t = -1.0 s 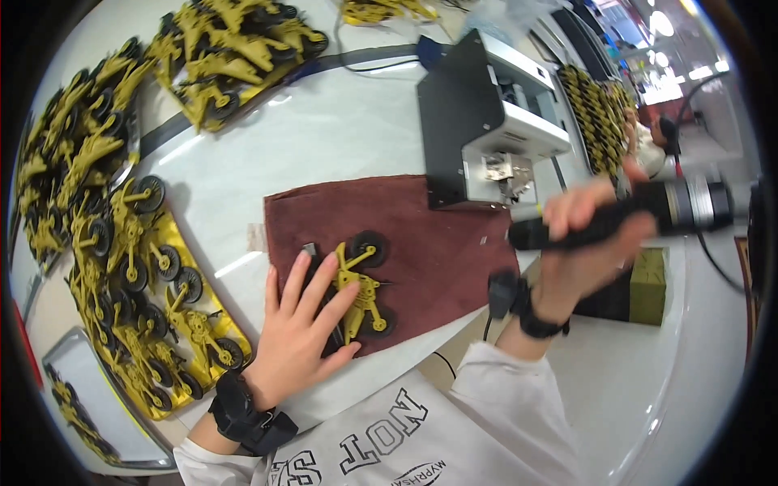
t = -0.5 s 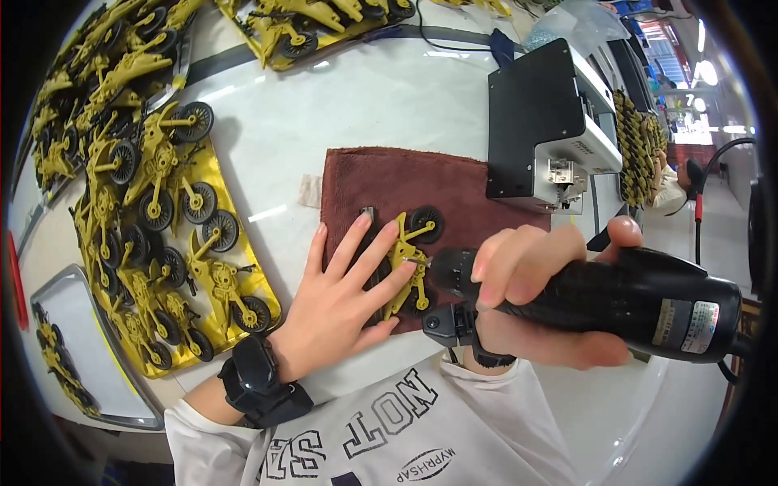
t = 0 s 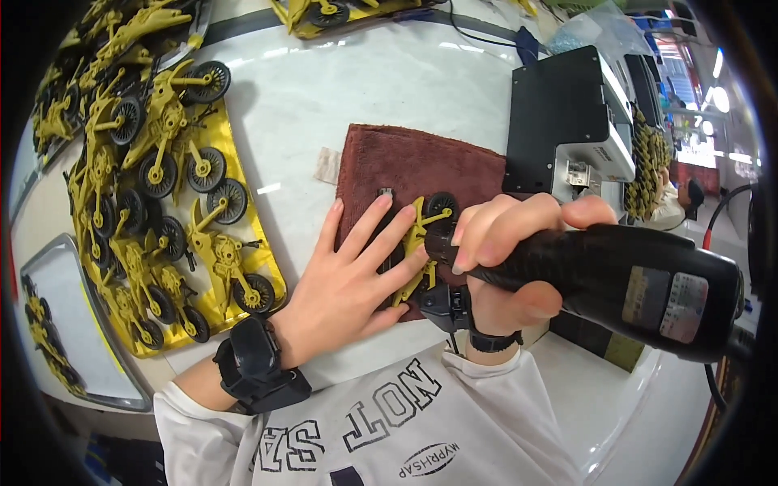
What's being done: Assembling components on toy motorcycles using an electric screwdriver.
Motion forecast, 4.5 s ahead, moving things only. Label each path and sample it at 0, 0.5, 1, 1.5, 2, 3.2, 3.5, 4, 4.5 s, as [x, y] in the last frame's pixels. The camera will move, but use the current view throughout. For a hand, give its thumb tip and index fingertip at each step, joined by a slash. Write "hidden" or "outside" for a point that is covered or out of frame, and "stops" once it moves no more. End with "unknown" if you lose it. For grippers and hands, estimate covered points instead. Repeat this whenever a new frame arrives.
black electric screwdriver: [590, 273] [682, 234] [645, 287] [617, 222] [612, 207] [656, 318] [610, 340] [595, 296] [591, 287]
small silver screw: hidden hidden [489, 233] [451, 205] hidden hidden hidden hidden hidden
left hand: [394, 308]/[417, 258] [388, 308]/[415, 252] [387, 309]/[413, 251] [391, 312]/[417, 254] [388, 310]/[418, 254] [385, 304]/[412, 225] [390, 306]/[416, 239] stops
right hand: [544, 336]/[573, 184] [712, 236]/[701, 200] [663, 349]/[669, 208] [631, 239]/[599, 137] [609, 241]/[595, 133] [672, 362]/[691, 248] [615, 430]/[662, 245] [605, 387]/[603, 208] [578, 388]/[588, 225]

